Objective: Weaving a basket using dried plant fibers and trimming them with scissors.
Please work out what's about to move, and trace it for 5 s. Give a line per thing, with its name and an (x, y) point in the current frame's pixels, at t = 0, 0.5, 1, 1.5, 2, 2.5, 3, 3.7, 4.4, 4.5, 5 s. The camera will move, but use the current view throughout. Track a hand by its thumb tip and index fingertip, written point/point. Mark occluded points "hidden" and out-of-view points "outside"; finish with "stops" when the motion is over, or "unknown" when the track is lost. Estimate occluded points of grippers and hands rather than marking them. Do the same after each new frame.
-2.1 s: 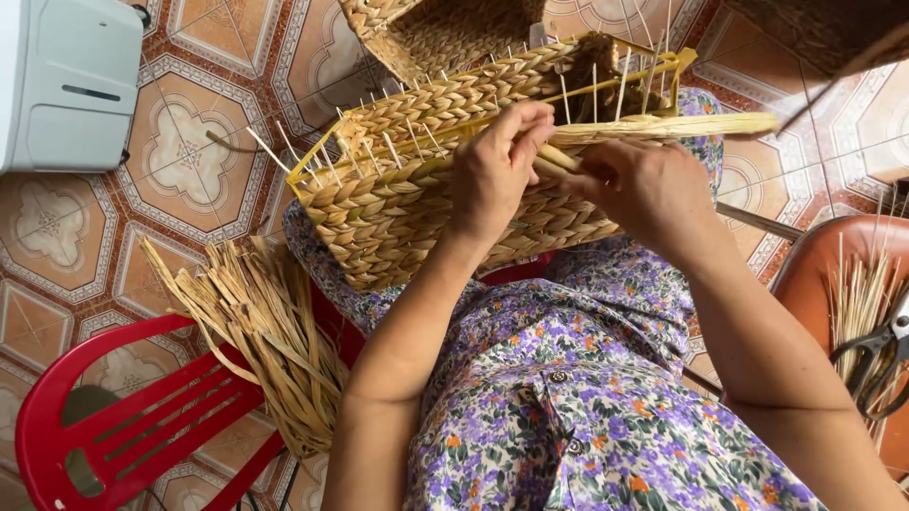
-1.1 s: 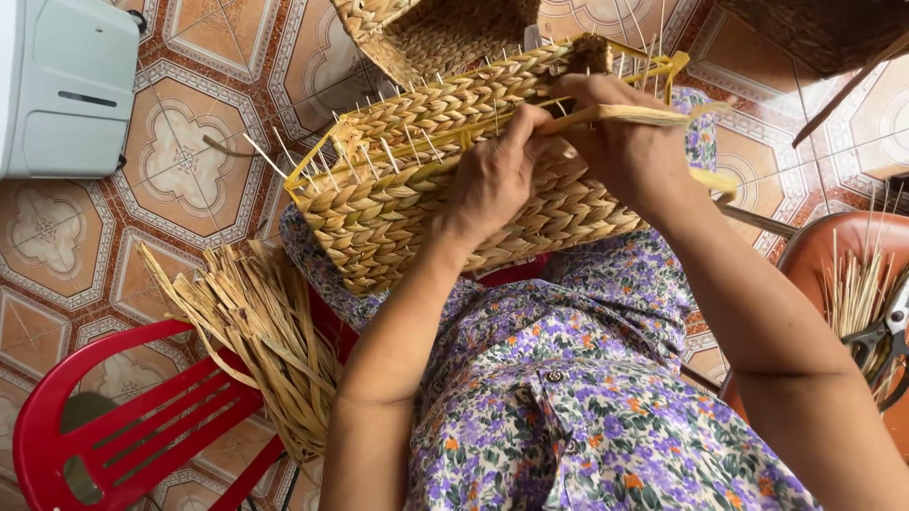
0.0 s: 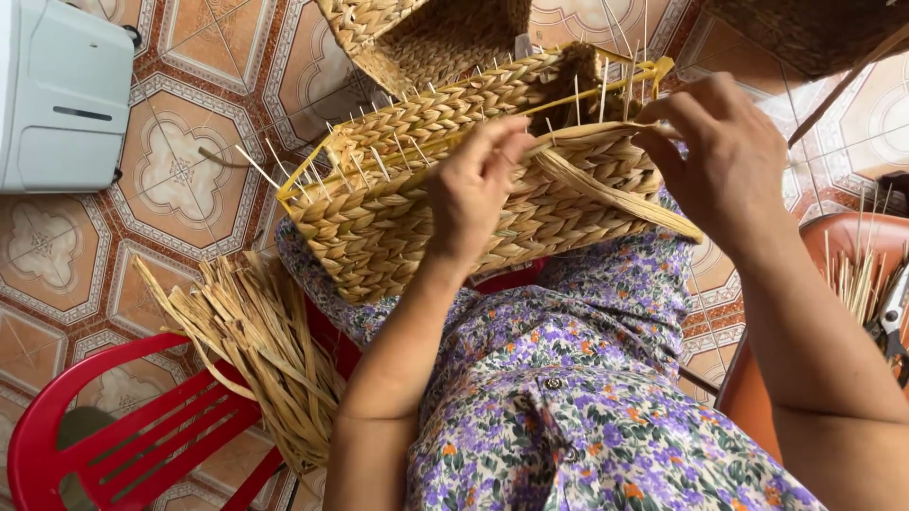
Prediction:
dried fiber weaving strands: (596, 136) (685, 133) (662, 54) (617, 132) (647, 126) (615, 106) (674, 89) (627, 152) (625, 151) (626, 150) (656, 66)
left hand: (529, 133)/(530, 114) (586, 150)/(585, 144) (555, 126)/(555, 121) (587, 129)/(598, 116) (572, 128)/(565, 96) (601, 111)/(591, 115) (581, 113)/(575, 110) (599, 113)/(599, 106) (614, 129)/(616, 128) (605, 119)/(609, 120) (601, 122)/(591, 120)
right hand: (627, 139)/(651, 129) (611, 138)/(623, 135) (582, 132)/(589, 126) (646, 134)/(671, 113) (579, 182)/(619, 153) (622, 117)/(625, 114) (592, 125)/(604, 119) (624, 132)/(659, 127) (631, 172)/(653, 145) (629, 181)/(646, 156) (634, 125)/(638, 118)

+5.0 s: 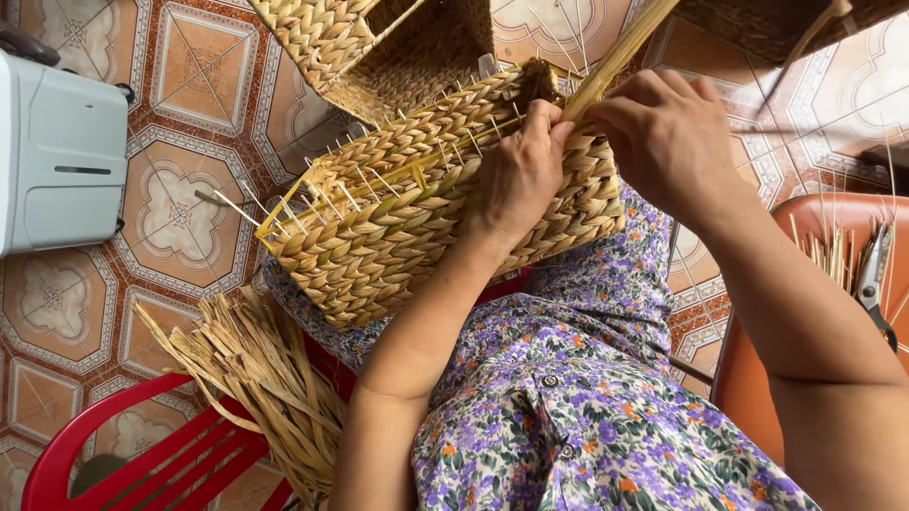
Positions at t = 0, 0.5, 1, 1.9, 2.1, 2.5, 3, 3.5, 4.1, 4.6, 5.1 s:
woven basket with yellow wire frame: (445, 197) (448, 195) (446, 191) (444, 196) (442, 198) (441, 199) (442, 199) (445, 197) (451, 196) (464, 204) (444, 218)
dried fiber weaving strands: (611, 68) (652, 72) (613, 119) (619, 116) (605, 130) (585, 94) (591, 100) (599, 109) (624, 93) (634, 116) (496, 283)
left hand: (567, 125)/(558, 125) (575, 118)/(573, 118) (569, 105)/(573, 107) (576, 107)/(575, 104) (580, 115)/(577, 116) (587, 146)/(577, 137) (586, 126)/(579, 100) (583, 123)/(582, 110) (375, 192)/(385, 179) (192, 384)/(189, 371) (236, 390)/(233, 383)
right hand: (596, 125)/(599, 118) (604, 122)/(609, 114) (650, 113)/(670, 108) (604, 181)/(622, 170) (633, 124)/(642, 120) (590, 113)/(586, 102) (603, 97)/(607, 88) (621, 82)/(629, 69) (681, 41)/(669, 60) (708, 72)/(701, 76) (590, 236)/(585, 267)

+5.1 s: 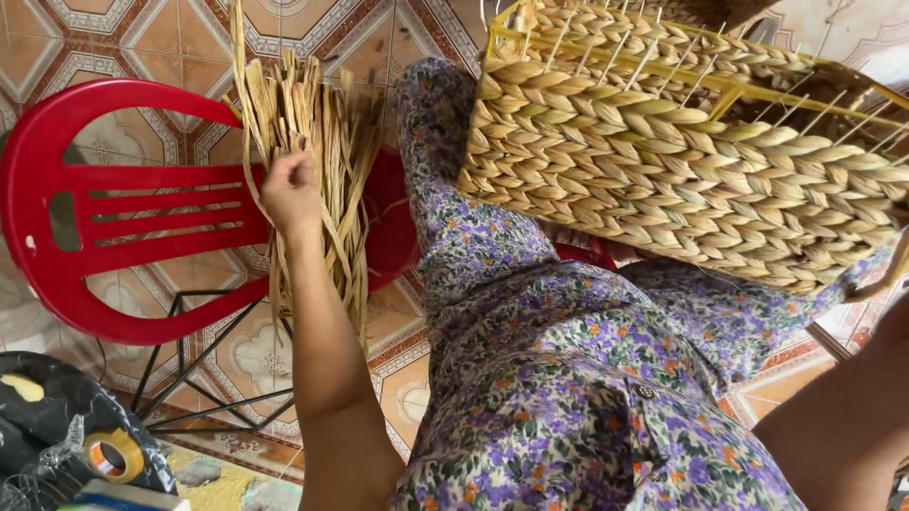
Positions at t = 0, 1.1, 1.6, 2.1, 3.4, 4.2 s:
woven basket with yellow wire frame: (682, 149) (682, 149) (682, 149) (658, 133) stops
dried fiber weaving strands: (883, 277) (883, 277) (883, 277) outside outside outside
long dried fiber strand: hidden (295, 85) (897, 218) hidden outside outside
left hand: (303, 166)/(304, 157) (291, 64)/(306, 59) (908, 237)/outside outside outside outside
right hand: (908, 276)/(860, 301) (695, 219)/(677, 194) outside outside outside outside

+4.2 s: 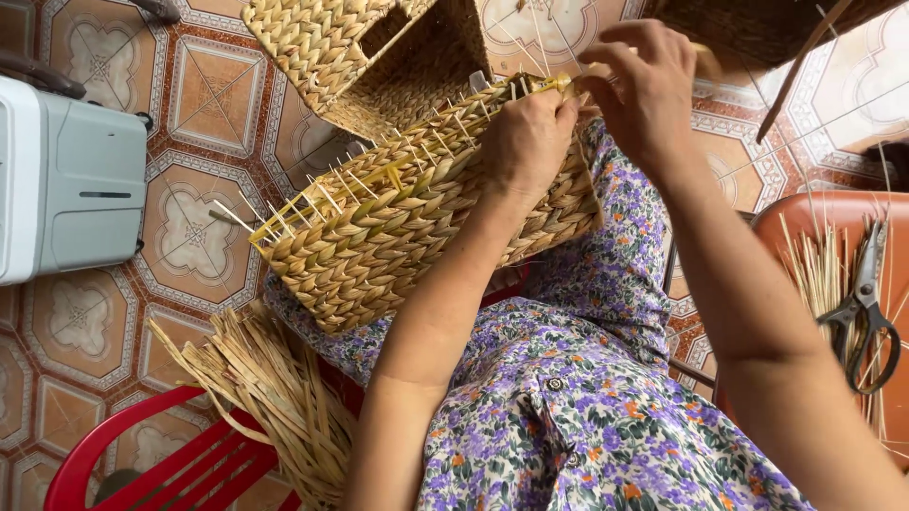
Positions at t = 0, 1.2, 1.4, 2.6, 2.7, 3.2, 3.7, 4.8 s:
woven basket with yellow wire frame: (433, 202) (483, 230) (470, 252) (473, 237) (465, 254) (469, 242) (465, 247) (476, 231)
dried fiber weaving strands: (589, 85) (432, 321) (462, 408) (385, 374) (377, 378) (390, 355) (359, 379) (446, 440)
long dried fiber strand: (682, 60) (548, 477) (546, 507) (533, 483) outside (526, 498) (532, 499) (467, 288)
left hand: (578, 94)/(566, 114) (346, 371)/(314, 363) (332, 376)/(319, 388) (341, 336)/(340, 337) (342, 368)/(338, 350) (323, 353)/(339, 339) (309, 362)/(313, 352) (371, 316)/(369, 315)
right hand: (579, 82)/(586, 75) (612, 291)/(602, 252) (625, 296)/(638, 263) (412, 381)/(377, 350) (422, 366)/(402, 334) (448, 342)/(460, 325) (418, 389)/(421, 364) (383, 404)/(384, 397)

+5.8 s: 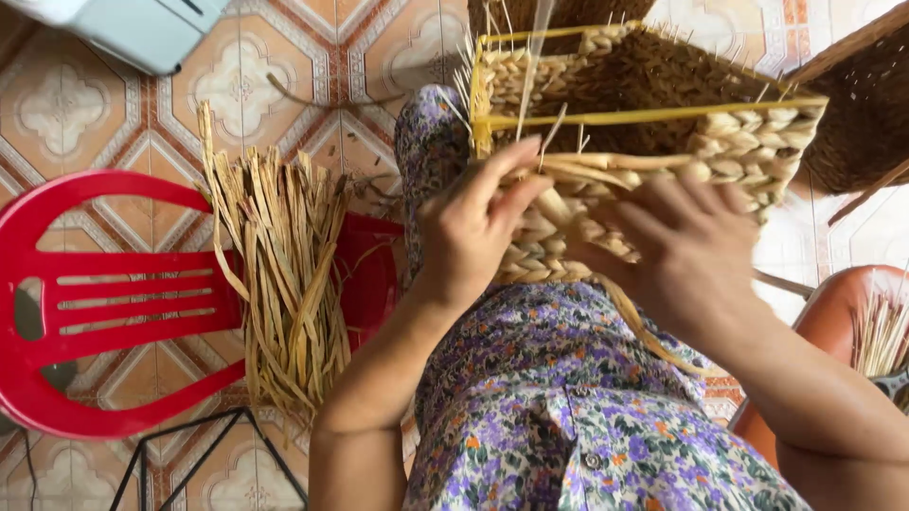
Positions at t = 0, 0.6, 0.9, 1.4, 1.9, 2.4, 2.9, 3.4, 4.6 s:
dried fiber weaving strands: (625, 312) (590, 174) (636, 148) (483, 165) (410, 201) (627, 114) (631, 151) (653, 153) (539, 179)
long dried fiber strand: (604, 168) (789, 265) (653, 242) (646, 269) (643, 267) (671, 246) (624, 230) stops
left hand: (536, 171)/(527, 143) (547, 166)/(559, 157) (574, 189)/(554, 171) (574, 239)/(553, 210) (576, 218)/(552, 205) (560, 167)/(553, 153) (558, 171)/(531, 144) (635, 178)/(628, 143) (560, 151)/(559, 144)
right hand: (576, 239)/(604, 211) (584, 165)/(603, 164) (709, 105)/(699, 99) (585, 183)/(579, 163) (562, 133)/(535, 132) (635, 109)/(616, 103) (671, 128)/(648, 127) (692, 156)/(664, 141) (661, 305)/(641, 295)

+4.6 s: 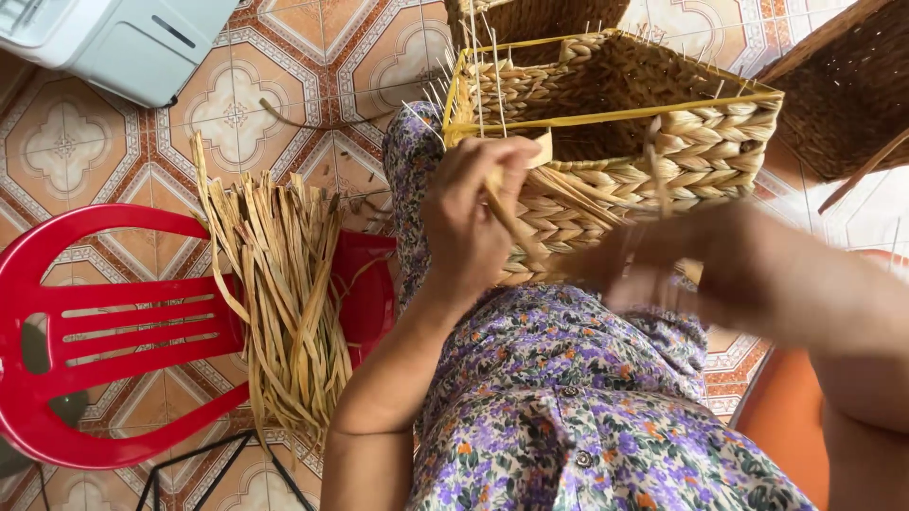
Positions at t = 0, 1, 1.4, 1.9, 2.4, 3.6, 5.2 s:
woven basket with yellow wire frame: (604, 156) (624, 151) (624, 151) (624, 151) (624, 151) (617, 151) (614, 146)
black-handled scissors: (881, 400) (881, 400) (894, 365) hidden hidden (636, 231) outside
dried fiber weaving strands: (504, 192) (427, 153) (423, 136) (459, 116) (473, 171) (448, 149) (520, 151)
left hand: (527, 160)/(527, 153) (393, 136)/(429, 132) (341, 144)/(381, 173) (512, 217)/(460, 156) (595, 189)/(593, 171) (561, 165)/(550, 158) (509, 167)/(489, 164)
right hand: (629, 309)/(609, 300) outside (869, 392)/(897, 404) unknown

